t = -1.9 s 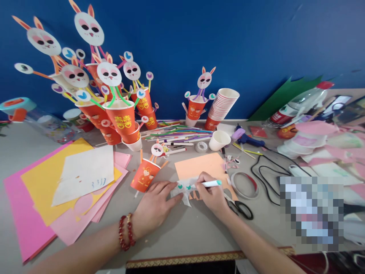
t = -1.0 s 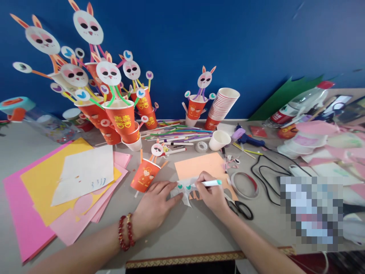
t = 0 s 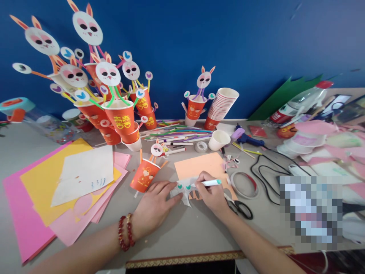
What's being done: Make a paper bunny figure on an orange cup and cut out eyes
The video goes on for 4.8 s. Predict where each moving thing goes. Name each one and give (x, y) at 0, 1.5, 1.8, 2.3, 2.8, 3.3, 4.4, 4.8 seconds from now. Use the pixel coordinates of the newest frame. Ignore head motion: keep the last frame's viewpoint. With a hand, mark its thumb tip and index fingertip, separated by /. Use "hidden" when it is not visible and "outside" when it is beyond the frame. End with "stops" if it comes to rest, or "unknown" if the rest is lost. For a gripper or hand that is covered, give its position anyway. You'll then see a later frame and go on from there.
white marker with teal ends: (209, 183) (209, 183) (207, 184) (209, 183) (211, 181) (216, 185) (238, 247) (232, 236)
white paper scrap with teal hearts: (185, 189) (185, 190) (185, 190) (185, 190) (186, 190) (203, 202) hidden hidden
left hand: (170, 200)/(182, 195) (171, 202)/(183, 195) (171, 202)/(183, 194) (170, 202)/(183, 194) (170, 201)/(184, 194) (171, 198)/(182, 192) (210, 252)/(213, 236) (213, 246)/(211, 228)
right hand: (197, 182)/(200, 188) (196, 183)/(200, 189) (195, 184)/(199, 189) (197, 183)/(200, 189) (199, 177)/(199, 181) (204, 179)/(204, 179) (232, 253)/(227, 257) (231, 244)/(224, 244)

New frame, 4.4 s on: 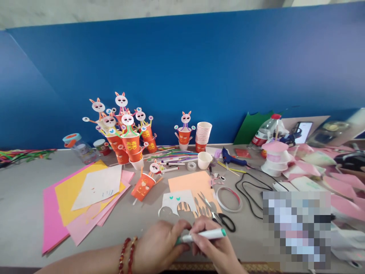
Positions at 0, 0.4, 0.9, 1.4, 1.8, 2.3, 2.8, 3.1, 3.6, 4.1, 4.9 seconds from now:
white marker with teal ends: (204, 235) (201, 227) (204, 224) (192, 222) (190, 222) hidden hidden hidden hidden hidden hidden
black-handled scissors: (216, 213) (216, 213) (216, 213) (216, 213) (216, 213) (216, 213) (213, 215) (210, 211) (218, 219) (224, 216) (205, 195)
left hand: (186, 244)/(190, 232) (188, 239)/(189, 226) (182, 223)/(184, 227) (188, 234)/(191, 209) (187, 229)/(196, 197) (174, 158)/(174, 159) (169, 166)/(172, 165) (172, 214)/(176, 189) (169, 206)/(178, 190) (170, 204)/(174, 196) (166, 205)/(173, 194)
right hand: (193, 229)/(194, 239) (192, 222)/(194, 231) (201, 209)/(198, 220) (193, 209)/(194, 221) (187, 205)/(185, 211) (201, 192)/(200, 187) (216, 210)/(213, 213) (207, 216)/(205, 220) (226, 227)/(223, 216) (234, 226)/(234, 226) (199, 201)/(202, 195)

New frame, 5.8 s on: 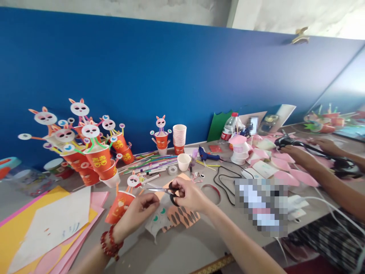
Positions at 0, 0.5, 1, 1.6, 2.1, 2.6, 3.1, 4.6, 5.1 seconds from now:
white paper scrap with teal hearts: (159, 217) (160, 211) (162, 212) (154, 198) (147, 192) (157, 201) (161, 199) (155, 197) (155, 198)
black-handled scissors: (169, 191) (171, 187) (174, 187) (178, 184) (171, 197) (170, 194) (173, 191) (166, 196) (164, 198)
left hand: (159, 203)/(157, 209) (155, 201)/(156, 208) (158, 201)/(157, 208) (148, 192)/(149, 197) (138, 188)/(142, 192) (149, 194)/(150, 201) (151, 196)/(152, 197) (147, 191)/(148, 199) (148, 192)/(149, 199)
right hand: (176, 200)/(175, 192) (175, 196)/(175, 189) (175, 196)/(175, 189) (178, 189)/(180, 181) (174, 208)/(181, 205) (170, 204)/(171, 204) (169, 201)/(171, 201) (168, 202)/(172, 209) (165, 204)/(170, 212)

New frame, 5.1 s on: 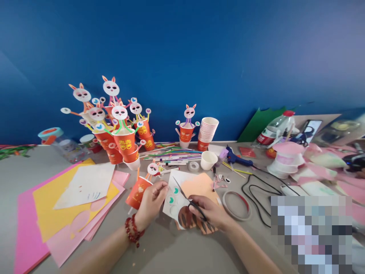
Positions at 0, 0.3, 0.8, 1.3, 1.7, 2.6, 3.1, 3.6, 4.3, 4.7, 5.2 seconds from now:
left hand: (168, 186)/(169, 193) (169, 186)/(169, 193) (168, 186)/(169, 193) (168, 186)/(168, 193) (168, 186)/(168, 194) (167, 186)/(167, 195) (167, 187)/(165, 196) (166, 186)/(165, 194) (167, 187)/(165, 195) (167, 188)/(168, 194) (161, 179)/(168, 186)
right hand: (187, 205)/(189, 213) (187, 205)/(189, 213) (188, 207)/(190, 214) (188, 206)/(191, 214) (188, 207)/(193, 213) (188, 210)/(197, 215) (188, 210)/(196, 217) (188, 211)/(196, 217) (188, 212)/(196, 218) (188, 213)/(196, 219) (191, 206)/(197, 212)

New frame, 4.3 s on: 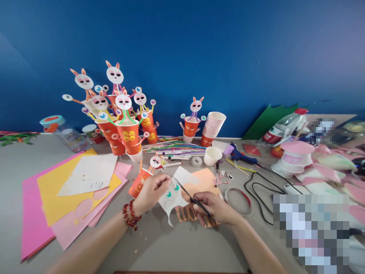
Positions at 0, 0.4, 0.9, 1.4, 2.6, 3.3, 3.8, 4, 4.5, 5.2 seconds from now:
white paper scrap with teal hearts: (175, 191) (174, 192) (180, 182) (180, 177) (179, 180) (178, 180) (179, 178) (181, 178) (181, 177) (176, 176)
black-handled scissors: (193, 200) (193, 201) (196, 193) (195, 192) (196, 193) (196, 192) (196, 193) (195, 193) (195, 193) (192, 195)
left hand: (170, 181)/(168, 189) (171, 182)/(171, 187) (165, 173)/(171, 179) (176, 183)/(174, 188) (175, 183)/(169, 188) (173, 182)/(169, 185) (169, 182)/(172, 178) (176, 192)/(177, 192) (176, 186)/(178, 186) (176, 182)/(175, 193)
right hand: (191, 205)/(198, 212) (191, 207)/(198, 213) (195, 200)/(199, 206) (193, 198)/(196, 203) (194, 200)/(198, 208) (193, 201)/(199, 206) (193, 200)/(197, 205) (194, 198)/(195, 205) (194, 199)/(194, 205) (190, 203)/(189, 206)

